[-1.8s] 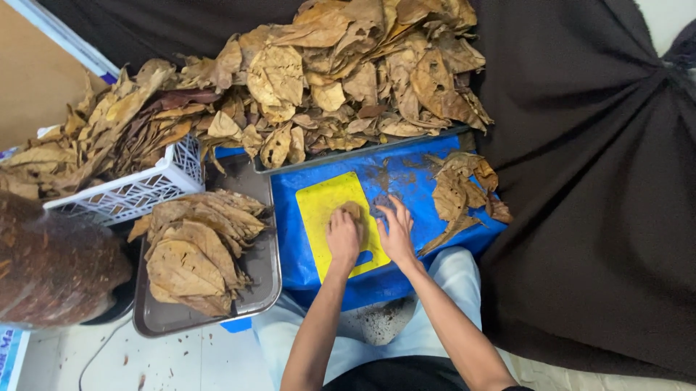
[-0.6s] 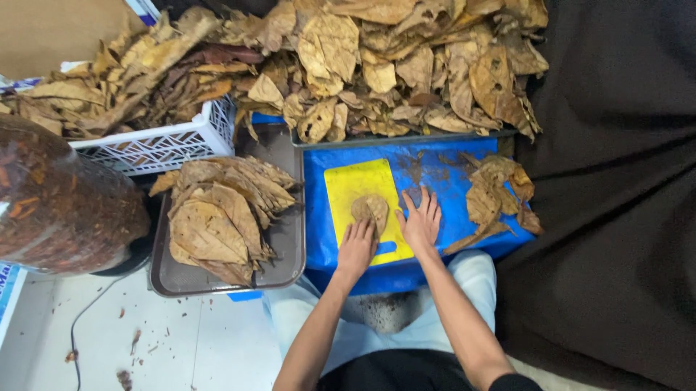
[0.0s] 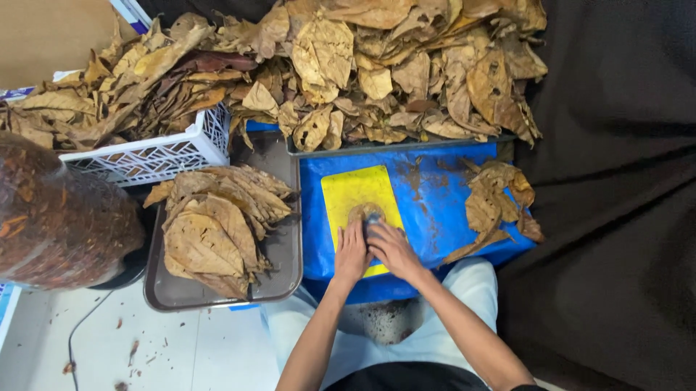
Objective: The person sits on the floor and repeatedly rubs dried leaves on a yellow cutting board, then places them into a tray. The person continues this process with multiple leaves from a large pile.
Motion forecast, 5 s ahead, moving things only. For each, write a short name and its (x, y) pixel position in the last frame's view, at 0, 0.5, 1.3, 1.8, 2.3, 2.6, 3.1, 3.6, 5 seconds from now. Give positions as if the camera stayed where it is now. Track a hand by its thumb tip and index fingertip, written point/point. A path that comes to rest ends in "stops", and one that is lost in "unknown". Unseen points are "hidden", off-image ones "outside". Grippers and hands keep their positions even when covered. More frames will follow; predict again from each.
small rounded tan dried leaf: (367, 219) (366, 232) (364, 234) (369, 229) (363, 235) (362, 227) (367, 226) (364, 227) (360, 227)
crumpled gray-blue cloth: (374, 226) (366, 213) (370, 223) (385, 241) (364, 223) (372, 226) (373, 256) (370, 229) (353, 219)
left hand: (374, 252)/(359, 220) (380, 260)/(360, 221) (378, 261)/(358, 218) (370, 260)/(367, 228) (372, 257)/(354, 214) (377, 260)/(365, 219) (369, 237)/(369, 224) (372, 252)/(358, 221) (372, 264)/(362, 245)
right hand: (370, 248)/(365, 243) (363, 222)/(355, 217) (363, 233)/(360, 224) (381, 254)/(373, 246) (358, 232)/(353, 219) (367, 236)/(363, 231) (377, 263)/(372, 263) (367, 243)/(362, 233) (359, 225)/(345, 217)

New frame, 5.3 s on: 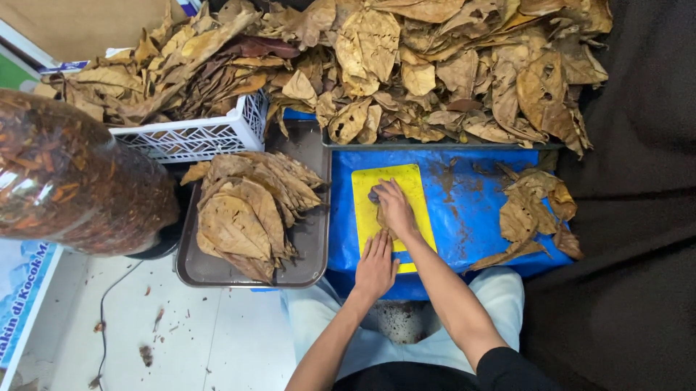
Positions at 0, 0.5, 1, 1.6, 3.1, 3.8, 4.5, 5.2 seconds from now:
small rounded tan dried leaf: (385, 215) (395, 215) (396, 214) (394, 222) (395, 227) (393, 234) (393, 228) (398, 226)
crumpled gray-blue cloth: (377, 194) (387, 224) (378, 219) (407, 183) (395, 196) (390, 224) (405, 211) (399, 249)
left hand: (400, 258)/(390, 238) (402, 269)/(390, 242) (407, 268)/(393, 240) (403, 261)/(393, 249) (394, 252)/(391, 247) (403, 254)/(377, 217) (392, 241)/(388, 223) (377, 240)/(387, 222)
right hand: (379, 197)/(372, 188) (391, 239)/(381, 230) (387, 230)/(367, 219) (409, 187)/(405, 171) (397, 209)/(397, 185) (396, 236)/(382, 218) (395, 211)/(403, 198) (401, 260)/(393, 243)

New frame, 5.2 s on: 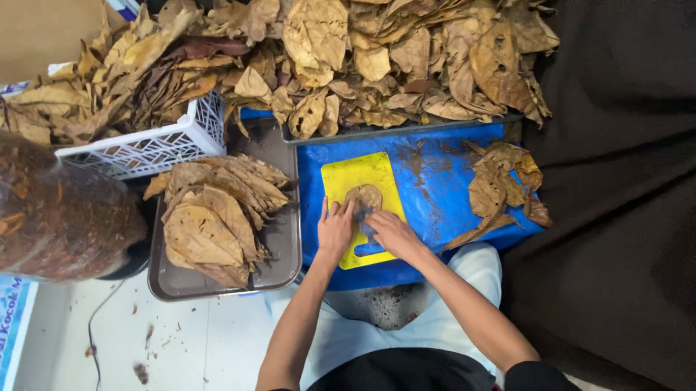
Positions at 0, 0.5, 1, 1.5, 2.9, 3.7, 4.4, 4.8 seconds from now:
small rounded tan dried leaf: (365, 201) (366, 197) (353, 203) (362, 207) (359, 210) (317, 203) (182, 221) (191, 208)
crumpled gray-blue cloth: (369, 224) (400, 197) (365, 199) (394, 233) (396, 194) (405, 182) stops
left hand: (346, 218)/(354, 199) (362, 216)/(363, 201) (354, 222)/(363, 210) (370, 216)/(362, 203) (369, 228)/(367, 213) (313, 212)/(308, 204) (193, 226)/(182, 215) (222, 227)/(211, 204)
right hand: (372, 235)/(363, 219) (389, 193)/(396, 183) (368, 215)/(365, 196) (393, 247)/(390, 231) (393, 206)/(390, 189) (331, 208)/(332, 198) (216, 206)/(221, 199) (227, 230)/(216, 215)

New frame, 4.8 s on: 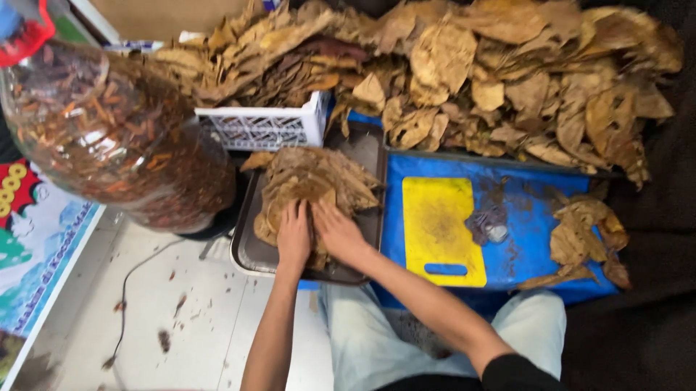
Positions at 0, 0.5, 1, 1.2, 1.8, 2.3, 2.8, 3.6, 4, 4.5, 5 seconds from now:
small rounded tan dried leaf: (304, 202) (302, 193) (338, 187) stops
long tapered brown dried leaf: hidden hidden hidden hidden hidden (374, 31) (365, 1) outside (471, 168) (467, 205) (453, 214)
left hand: (306, 225)/(303, 200) (310, 219)/(310, 195) (345, 142)/(345, 124) (361, 78)/(359, 47) (367, 76)/(358, 55) (369, 77)/(363, 45) (373, 55)/(358, 32) (396, 11)/outside (456, 172)/(452, 155) (459, 207)/(455, 193) (453, 206)/(448, 200)
right hand: (318, 230)/(312, 213) (359, 245)/(347, 233) (406, 142)/(397, 134) (413, 76)/(392, 60) (427, 29)/(425, 6) (388, 37)/(390, 23) (397, 8)/(398, 4) outside (466, 176)/(467, 177) (466, 200)/(466, 195) (461, 211)/(463, 223)

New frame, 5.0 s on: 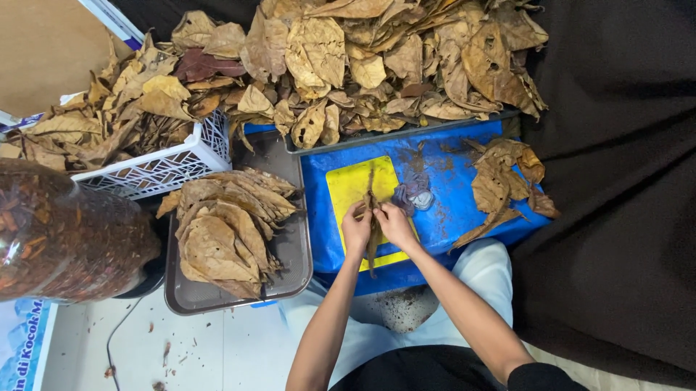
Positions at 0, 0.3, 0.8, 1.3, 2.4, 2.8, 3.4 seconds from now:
left hand: (368, 207)/(364, 201) (349, 211)/(350, 207) (354, 214)/(350, 208) (380, 232)/(383, 224) (373, 227)/(365, 213) (371, 230)/(366, 202) (373, 230)/(364, 202)
right hand: (376, 210)/(382, 221) (390, 210)/(386, 212) (390, 207)/(394, 204) (387, 214)/(397, 196) (375, 216)/(374, 208) (376, 227)/(370, 205) (375, 219)/(364, 189)

